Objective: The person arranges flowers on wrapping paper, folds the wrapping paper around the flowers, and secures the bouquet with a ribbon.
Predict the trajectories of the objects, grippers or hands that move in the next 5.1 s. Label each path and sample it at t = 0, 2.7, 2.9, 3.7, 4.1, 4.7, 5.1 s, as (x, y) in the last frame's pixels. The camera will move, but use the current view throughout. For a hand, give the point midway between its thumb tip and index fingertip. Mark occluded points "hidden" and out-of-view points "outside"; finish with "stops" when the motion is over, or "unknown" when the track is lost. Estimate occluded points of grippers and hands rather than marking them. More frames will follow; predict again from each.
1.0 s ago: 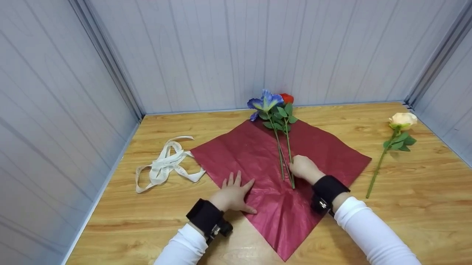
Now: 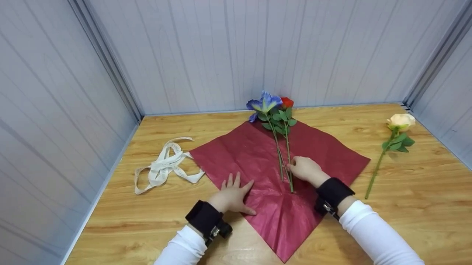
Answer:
cream rose: (391, 144) hidden (360, 119) (291, 121) (283, 125) (281, 128) (279, 130)

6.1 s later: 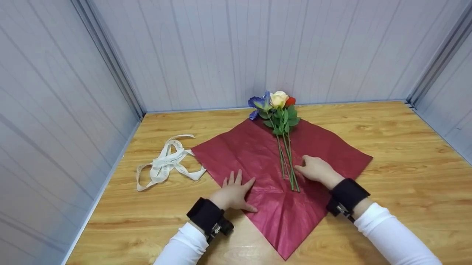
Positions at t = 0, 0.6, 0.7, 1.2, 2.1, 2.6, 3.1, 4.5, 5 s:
dark red wrapping paper: (280, 172) (280, 172) (280, 172) (280, 171) (281, 164) (281, 160) stops
right hand: (297, 168) (295, 199) (298, 205) (302, 202) (308, 195) (313, 192) (317, 188) stops

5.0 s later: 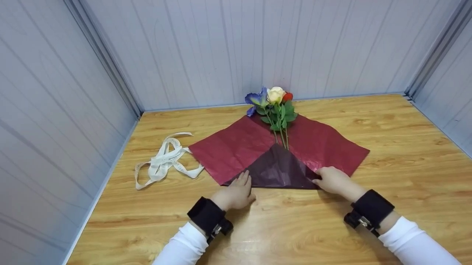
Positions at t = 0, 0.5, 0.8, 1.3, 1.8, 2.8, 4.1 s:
left hand: (250, 185) (251, 192) (255, 195) unknown
right hand: (313, 181) (304, 166) (263, 193) (262, 199) (281, 197) (315, 196) (282, 177)

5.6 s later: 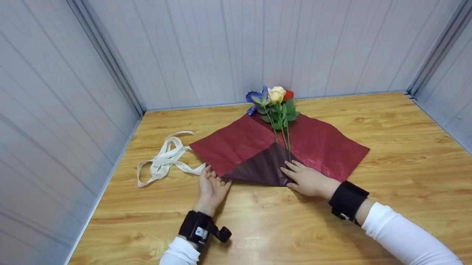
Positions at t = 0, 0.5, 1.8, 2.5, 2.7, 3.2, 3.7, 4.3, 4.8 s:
dark red wrapping paper: (280, 152) (280, 152) (302, 142) (302, 140) (302, 140) (302, 142) (302, 143) (302, 143) (302, 147)
left hand: (216, 164) (246, 173) (285, 154) (287, 165) (289, 168) (290, 173) (295, 185) (296, 186) (292, 198)
right hand: (281, 175) (281, 174) (284, 176) (291, 177) (292, 171) (288, 170) (298, 167) unknown

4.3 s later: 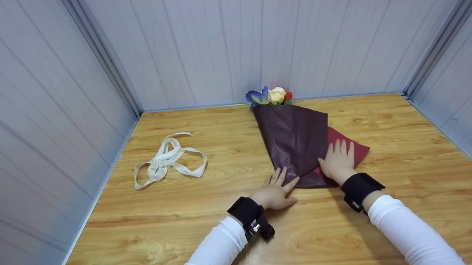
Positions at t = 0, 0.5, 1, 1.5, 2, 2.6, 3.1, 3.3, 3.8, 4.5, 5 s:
dark red wrapping paper: (302, 144) (302, 148) (298, 154) stops
left hand: (296, 187) (292, 199) (280, 186) (289, 176) (286, 165) (278, 150) (280, 153) (272, 149) (255, 148) (269, 171) (264, 165)

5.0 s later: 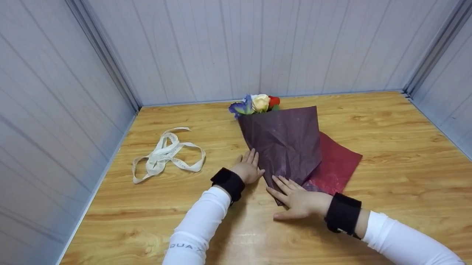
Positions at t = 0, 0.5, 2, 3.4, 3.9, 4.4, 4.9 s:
dark red wrapping paper: (293, 152) (294, 155) (288, 169) (290, 168) (289, 167) (287, 150) (289, 150)
left hand: (262, 161) (286, 156) (250, 138) (276, 149) (261, 142) (265, 165) (280, 179)
right hand: (268, 201) (269, 201) (268, 224) unknown

